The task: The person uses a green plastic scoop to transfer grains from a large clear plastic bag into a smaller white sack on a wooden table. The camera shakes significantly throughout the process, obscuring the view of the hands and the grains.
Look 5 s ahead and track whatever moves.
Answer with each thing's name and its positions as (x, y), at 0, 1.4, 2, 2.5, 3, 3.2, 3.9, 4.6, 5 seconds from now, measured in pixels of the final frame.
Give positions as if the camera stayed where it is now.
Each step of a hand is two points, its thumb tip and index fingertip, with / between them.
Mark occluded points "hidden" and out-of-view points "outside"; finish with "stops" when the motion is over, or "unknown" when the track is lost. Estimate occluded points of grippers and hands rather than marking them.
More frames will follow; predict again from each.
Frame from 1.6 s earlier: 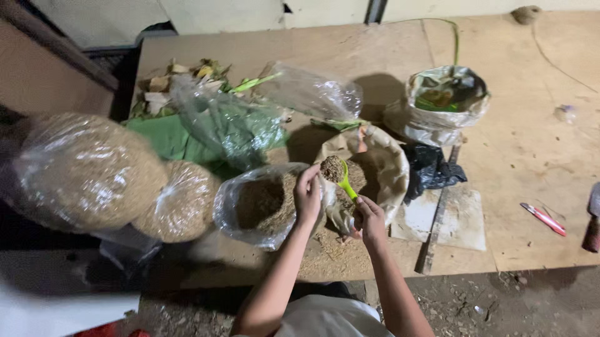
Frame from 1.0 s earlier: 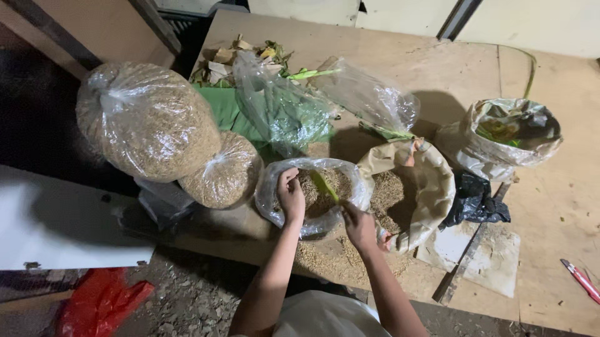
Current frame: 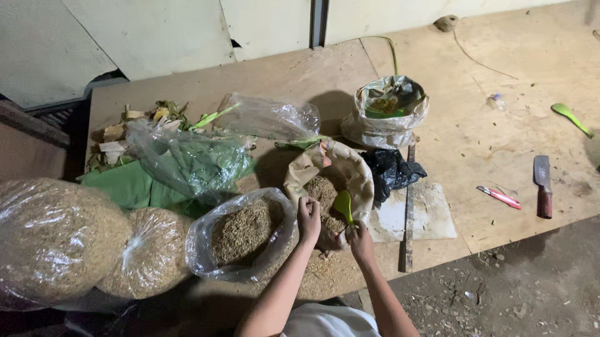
green plastic scoop: (344, 206) (340, 207) (342, 202) (324, 198) (256, 228) (236, 232) (248, 218) (326, 191) (344, 200)
left hand: (317, 202)/(314, 202) (335, 209)/(326, 197) (336, 205)/(333, 188) (303, 205)/(301, 190) (224, 236)/(219, 225) (224, 239)/(217, 228) (247, 231)/(245, 226) (310, 205)/(307, 204) (325, 200)/(323, 197)
right hand: (352, 227)/(352, 223) (350, 212)/(346, 210) (354, 213)/(350, 208) (337, 212)/(331, 207) (273, 240)/(269, 232) (263, 246)/(259, 240) (270, 240)/(268, 228) (337, 218)/(337, 208) (349, 218)/(351, 213)

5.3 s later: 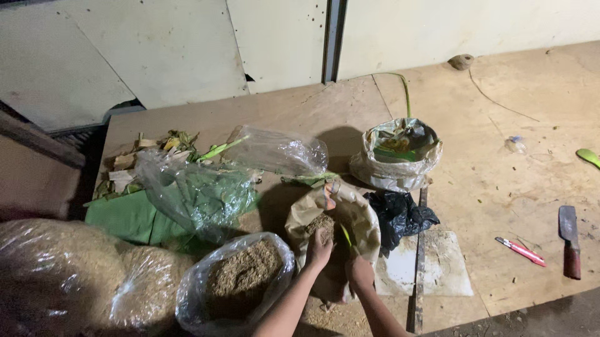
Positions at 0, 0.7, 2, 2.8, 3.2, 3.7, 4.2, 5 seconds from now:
green plastic scoop: (346, 236) (337, 242) (272, 258) (262, 257) (320, 249) (349, 243) (349, 241) (330, 249)
left hand: (332, 235)/(325, 223) (336, 245)/(325, 229) (224, 263)/(233, 259) (216, 270)/(226, 271) (278, 251)/(284, 256) (318, 252)/(307, 236) (318, 244)/(292, 227) (312, 229)/(302, 232)
right hand: (351, 259)/(352, 250) (343, 249)/(338, 249) (288, 276)/(281, 280) (280, 284)/(281, 274) (333, 277)/(332, 268) (355, 263)/(358, 255) (354, 260)/(355, 249) (338, 254)/(339, 250)

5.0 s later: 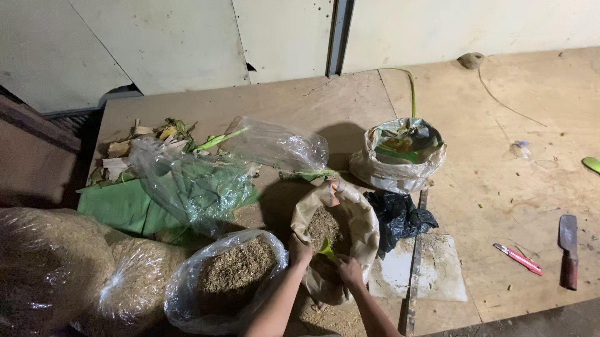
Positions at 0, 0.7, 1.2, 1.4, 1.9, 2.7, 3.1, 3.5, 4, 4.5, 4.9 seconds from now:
green plastic scoop: (326, 249) (334, 238) (282, 240) (255, 252) (209, 277) (319, 250) (351, 241) (369, 224) (379, 213) (360, 207) (349, 223)
small off-white sack of grain: (335, 238) (331, 240) (323, 242) (323, 242) (323, 242) (323, 242) (326, 237) (328, 237) (341, 224) (337, 199) (336, 202)
left hand: (309, 228)/(299, 231) (314, 251)/(307, 240) (268, 261)/(275, 259) (217, 276)/(227, 275) (170, 289)/(179, 283) (282, 252)/(286, 250) (305, 235)/(292, 218) (306, 232)/(279, 220) (306, 222)/(293, 219) (310, 212)/(292, 211) (316, 198)/(300, 192)
right hand: (335, 255)/(335, 250) (344, 258)/(343, 253) (297, 265)/(296, 253) (271, 275)/(269, 264) (235, 300)/(232, 288) (327, 282)/(336, 270) (353, 266)/(357, 263) (366, 242)/(364, 237) (373, 235)/(369, 225) (369, 225)/(366, 215) (356, 238)/(352, 220)

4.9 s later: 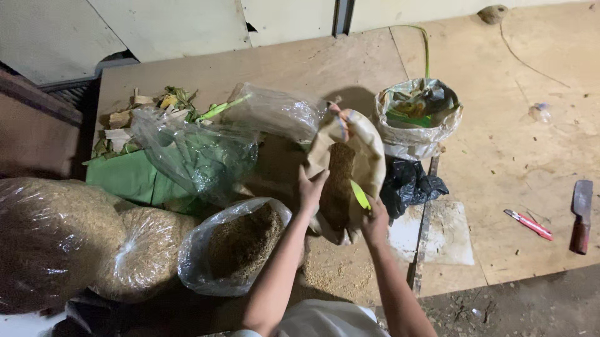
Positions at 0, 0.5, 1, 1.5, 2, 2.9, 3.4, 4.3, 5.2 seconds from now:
green plastic scoop: (360, 195) (388, 195) (365, 194) (375, 146) (346, 168) (374, 152) (387, 148) (365, 143) (365, 173)
small off-white sack of grain: (346, 173) (360, 177) (344, 188) (345, 193) (336, 193) (344, 207) (345, 203) (343, 198) (342, 223)
left hand: (326, 169)/(310, 163) (328, 170)/(319, 160) (322, 170)/(329, 171) (335, 192)/(343, 156) (337, 159)/(332, 153) (339, 168)/(340, 169) (347, 187)/(349, 155) (336, 166)/(334, 166) (340, 204)/(333, 192)
right hand: (367, 210)/(364, 192) (381, 211)/(381, 191) (365, 192)/(365, 177) (373, 171)/(365, 164) (359, 181)/(365, 166) (368, 179)/(368, 178) (376, 172)/(374, 169) (367, 166)/(370, 153) (362, 194)/(363, 190)

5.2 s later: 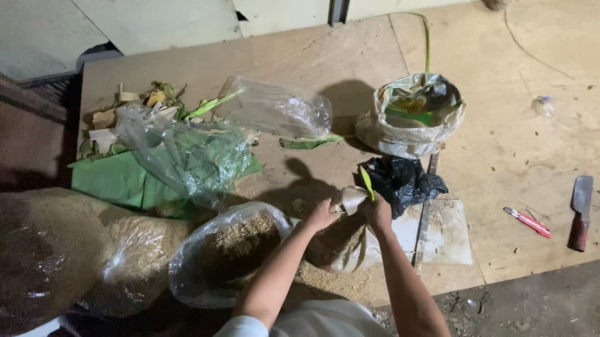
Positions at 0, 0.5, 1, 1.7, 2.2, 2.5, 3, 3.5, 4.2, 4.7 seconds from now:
green plastic scoop: (367, 181) (379, 156) (370, 168) (371, 174) (388, 206) (389, 217) (387, 217) (376, 219) (352, 221) (346, 216)
small off-white sack of grain: (342, 229) (343, 218) (340, 226) (342, 230) (343, 225) (343, 228) (340, 225) (328, 204) (332, 210) (325, 209)
left hand: (340, 212)/(334, 199) (339, 182)/(338, 185) (333, 185)/(331, 190) (351, 201)/(342, 178) (340, 191)/(335, 181) (345, 194)/(341, 186) (337, 193)/(327, 179) (328, 227)/(315, 203) (329, 277)/(336, 257) (324, 270)/(327, 259)
right hand: (363, 203)/(365, 198) (370, 176)/(373, 177) (367, 177)/(370, 181) (366, 185)/(367, 179) (376, 221)/(381, 223) (376, 228)/(382, 226) (375, 226)/(374, 224) (373, 238)/(379, 239) (355, 236)/(358, 237) (347, 230)/(348, 233)

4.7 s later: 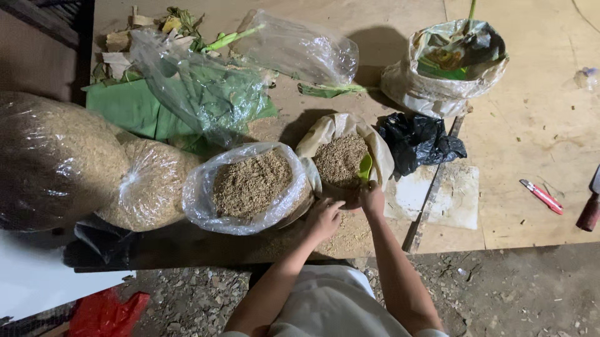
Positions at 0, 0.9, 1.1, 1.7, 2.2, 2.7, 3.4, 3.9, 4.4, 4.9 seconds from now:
green plastic scoop: (366, 168) (263, 177) (236, 191) (312, 169) (372, 183) (371, 176) (372, 167) (369, 160) (293, 170) (232, 200)
left hand: (339, 213)/(342, 203) (215, 205)/(220, 200) (209, 203)/(210, 196) (257, 190)/(264, 188) (346, 196)/(350, 187) (349, 193)/(344, 172) (347, 189)/(345, 168) (342, 175)/(347, 170) (251, 198)/(260, 195) (202, 203)/(195, 192)
right hand: (364, 181)/(365, 184) (274, 200)/(275, 192) (254, 208)/(256, 200) (324, 205)/(325, 192) (374, 208)/(375, 205) (372, 195)/(370, 193) (380, 189)/(373, 187) (377, 187)/(372, 191) (315, 201)/(311, 208) (261, 217)/(260, 207)

